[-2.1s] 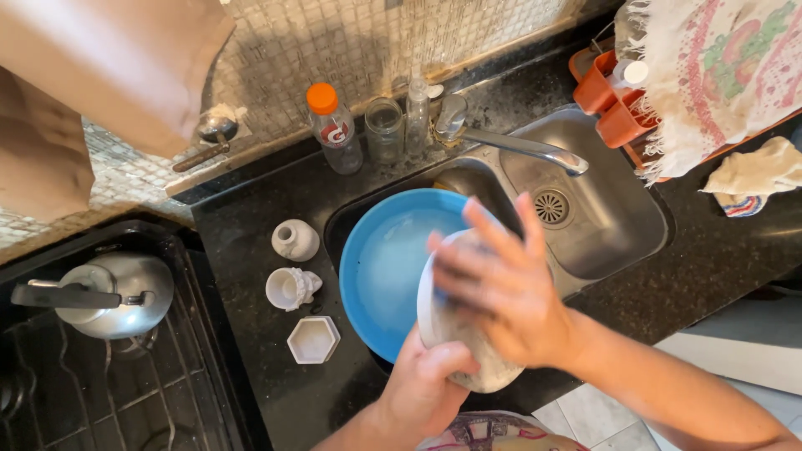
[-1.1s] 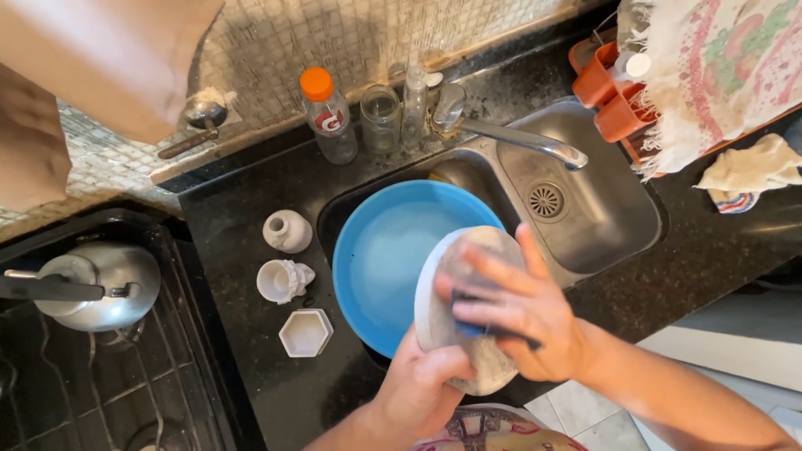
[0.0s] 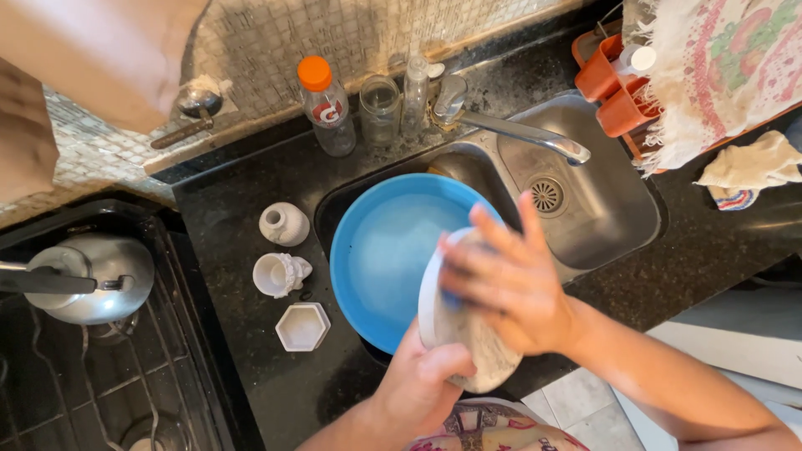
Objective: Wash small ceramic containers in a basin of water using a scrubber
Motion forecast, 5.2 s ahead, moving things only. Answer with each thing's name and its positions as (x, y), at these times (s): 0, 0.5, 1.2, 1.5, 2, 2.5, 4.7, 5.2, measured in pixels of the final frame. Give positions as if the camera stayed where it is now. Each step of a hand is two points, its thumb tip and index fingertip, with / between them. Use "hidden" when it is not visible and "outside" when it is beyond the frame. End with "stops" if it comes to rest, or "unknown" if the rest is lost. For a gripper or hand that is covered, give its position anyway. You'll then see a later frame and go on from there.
round white marbled ceramic dish: (470, 311) (472, 310) (472, 307) (471, 303) (475, 298) (473, 306) (474, 290) (501, 306)
small dark scrubbing pad: (464, 293) (470, 293) (468, 301) (475, 278) (538, 255) (493, 275) (577, 176) (572, 212)
left hand: (478, 368)/(485, 300) (479, 367)/(484, 295) (476, 366)/(485, 309) (478, 360)/(487, 285) (469, 357)/(483, 284) (472, 358)/(487, 278) (449, 341)/(482, 265) (425, 319)/(481, 253)
right hand: (479, 305)/(441, 274) (479, 310)/(448, 276) (473, 320)/(442, 284) (480, 301)/(452, 268) (550, 293)/(501, 240) (516, 299)/(469, 258) (586, 194)/(552, 164) (595, 218)/(544, 193)

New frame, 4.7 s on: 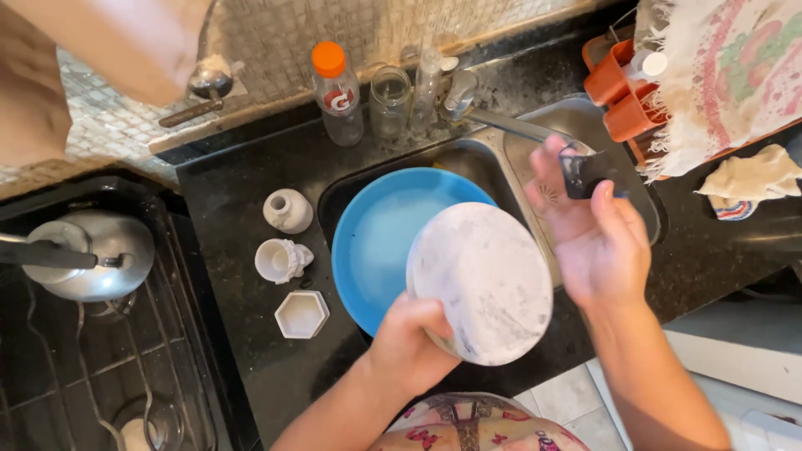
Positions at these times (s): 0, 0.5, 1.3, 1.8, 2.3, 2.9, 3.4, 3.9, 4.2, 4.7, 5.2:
round white marbled ceramic dish: (480, 283) (506, 300) (491, 297) (464, 287) (458, 304) (464, 297) (422, 267) (400, 262) (417, 258) (416, 259) (428, 247)
small dark scrubbing pad: (589, 174) (582, 211) (552, 222) (524, 225) (458, 277) (588, 220) (552, 317) (551, 308) stops
left hand: (453, 332)/(488, 259) (431, 308)/(488, 246) (427, 296)/(475, 247) (443, 333)/(475, 261) (474, 370)/(489, 295) (452, 368)/(489, 297) (413, 308)/(431, 257) (397, 290)/(405, 251) (418, 272)/(424, 239) (406, 282)/(422, 244) (378, 214)/(408, 226)
right hand: (596, 193)/(563, 162) (604, 216)/(553, 191) (565, 224)/(524, 206) (532, 233)/(489, 216) (480, 302)/(444, 257) (610, 250)/(553, 215) (557, 335)/(548, 298) (454, 221)/(443, 225) (428, 228)/(408, 223) (444, 218)/(439, 228) (400, 280)/(389, 247)

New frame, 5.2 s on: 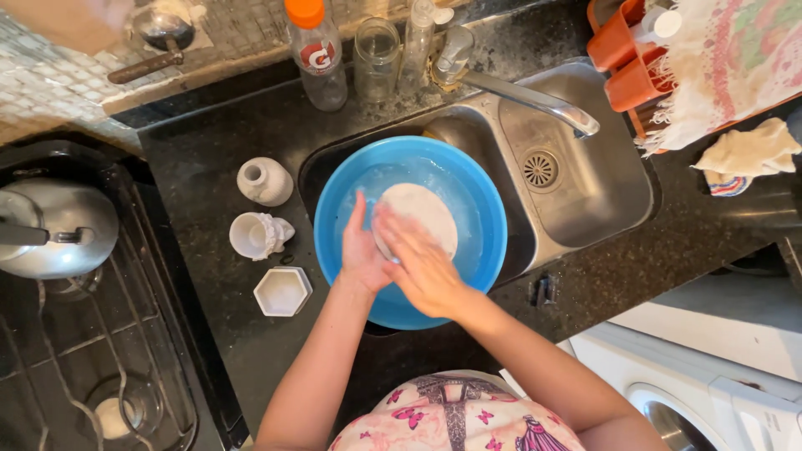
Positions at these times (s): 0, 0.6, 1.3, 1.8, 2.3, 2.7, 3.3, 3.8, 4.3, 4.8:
round white marbled ceramic dish: (417, 224) (413, 228) (384, 235) (391, 225) (390, 226) (419, 240) (444, 211) (432, 209) (440, 206) (445, 205)
left hand: (364, 188)/(397, 202) (358, 205)/(391, 214) (370, 210)/(369, 204) (376, 202)/(376, 190) (352, 195)/(379, 190) (375, 195)/(413, 194) (375, 205)/(384, 205) (466, 237)/(464, 205) (444, 257)/(420, 211) (449, 263)/(428, 219)
right hand: (387, 259)/(376, 223) (417, 245)/(417, 225) (438, 194)/(419, 195) (432, 271)/(413, 244) (440, 185)/(420, 185) (380, 219)/(377, 177) (482, 199)/(475, 201) (476, 200)/(468, 203) (480, 197)/(473, 199) (479, 199)/(476, 193)

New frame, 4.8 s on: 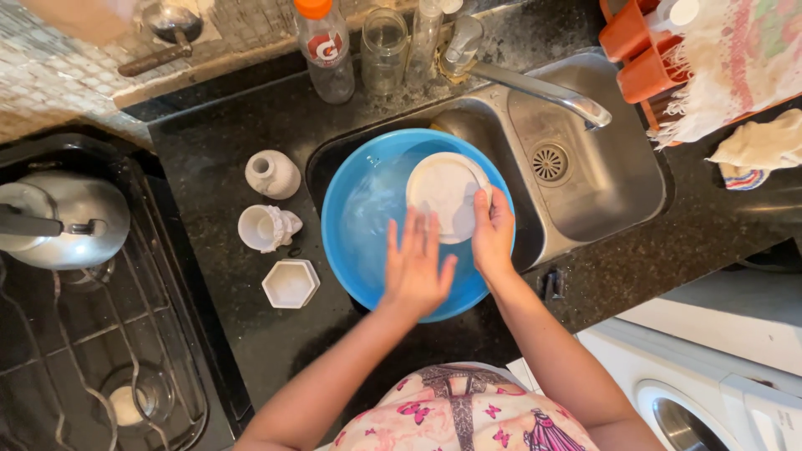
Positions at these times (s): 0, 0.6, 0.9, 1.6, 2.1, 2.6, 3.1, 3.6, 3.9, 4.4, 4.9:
round white marbled ceramic dish: (449, 198) (404, 224) (410, 226) (428, 215) (429, 218) (423, 219) (426, 221) (425, 222) (418, 216) (386, 228) (392, 230)
left hand: (453, 256)/(432, 211) (381, 215)/(374, 200) (382, 212)/(386, 202) (408, 241)/(403, 202) (408, 239)/(407, 195) (385, 213)/(378, 175) (371, 200)/(385, 175) (358, 202)/(383, 174) (340, 202)/(366, 184) (342, 203)/(371, 191) (353, 202)/(387, 197)
right hand: (484, 192)/(480, 186) (448, 196)/(443, 206) (402, 210)/(390, 206) (448, 208)/(441, 185) (455, 205)/(449, 193) (475, 218)/(470, 208) (485, 220)/(477, 206) (482, 223)/(477, 206) (454, 252)/(460, 228) (432, 221)/(430, 205) (404, 202)/(384, 206)

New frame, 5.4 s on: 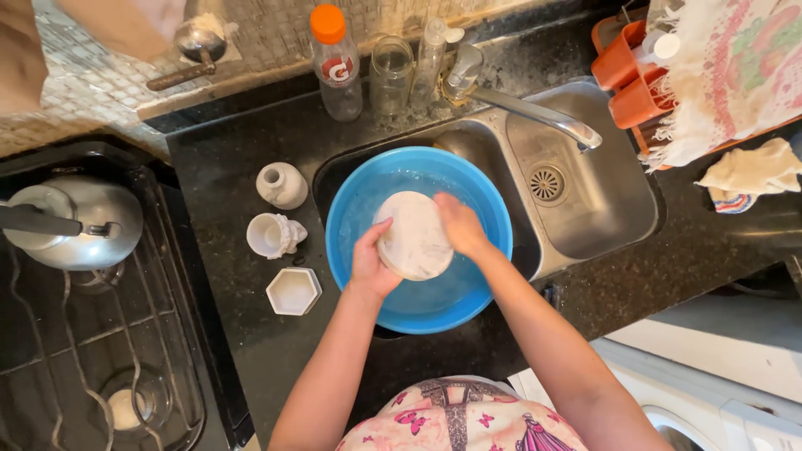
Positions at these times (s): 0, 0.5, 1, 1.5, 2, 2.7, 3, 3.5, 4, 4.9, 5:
round white marbled ceramic dish: (414, 236) (401, 237) (410, 238) (441, 216) (444, 222) (446, 215) (450, 214) (390, 229) (397, 231) (418, 228) (411, 233)
left hand: (391, 216)/(407, 206) (365, 209)/(401, 205) (368, 211)/(405, 204) (384, 199)/(406, 193) (411, 196)/(419, 153) (375, 172)/(410, 143) (397, 189)/(416, 145) (368, 204)/(387, 197) (365, 203)/(391, 199) (385, 213)/(378, 201) (388, 222)/(395, 213)
right hand: (438, 196)/(433, 191) (431, 197)/(405, 198) (431, 201)/(430, 201) (473, 238)/(472, 216) (502, 249)/(502, 215) (521, 241)/(522, 198) (506, 230)/(506, 195) (441, 212)/(432, 214) (428, 193)/(409, 199) (464, 198)/(462, 219) (464, 193)/(459, 212)

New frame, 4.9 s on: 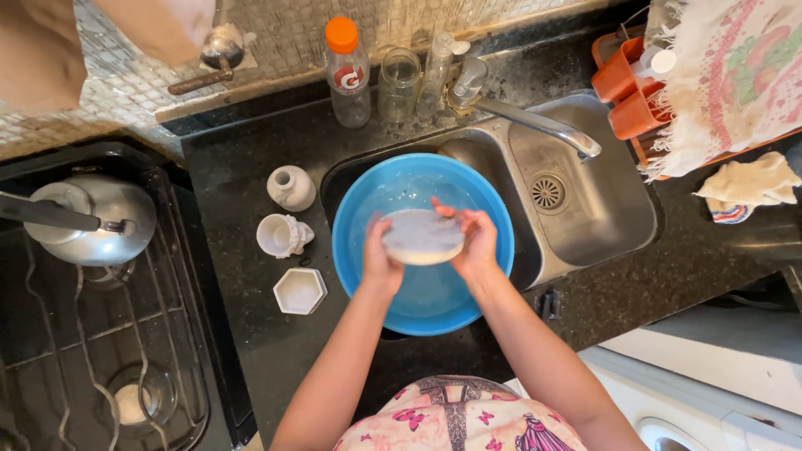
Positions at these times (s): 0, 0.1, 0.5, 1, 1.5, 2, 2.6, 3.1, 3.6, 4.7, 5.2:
round white marbled ceramic dish: (422, 237) (415, 241) (394, 242) (425, 237) (456, 214) (417, 221) (442, 213) (463, 223) (468, 221) (455, 217) (442, 214)
small dark scrubbing pad: (548, 303) (548, 303) (548, 303) (548, 303) (548, 303) (548, 303) (556, 291) (564, 246) (554, 260) (532, 272) (459, 274)
left hand: (391, 222)/(384, 210) (393, 230)/(400, 222) (361, 219)/(382, 213) (388, 209)/(416, 205) (451, 244)/(472, 189) (417, 235)/(414, 199) (438, 231)/(417, 180) (444, 234)/(443, 191) (418, 192)/(446, 185) (436, 215)/(435, 188) (447, 219)/(414, 175)
right hand: (467, 209)/(465, 229) (467, 204)/(462, 222) (455, 205)/(436, 205) (402, 238)/(400, 203) (482, 195)/(443, 199) (544, 253)/(548, 242) (557, 291)/(561, 265) (565, 242)/(568, 227) (561, 253)/(558, 240) (526, 269)/(538, 263) (464, 274)/(461, 268)

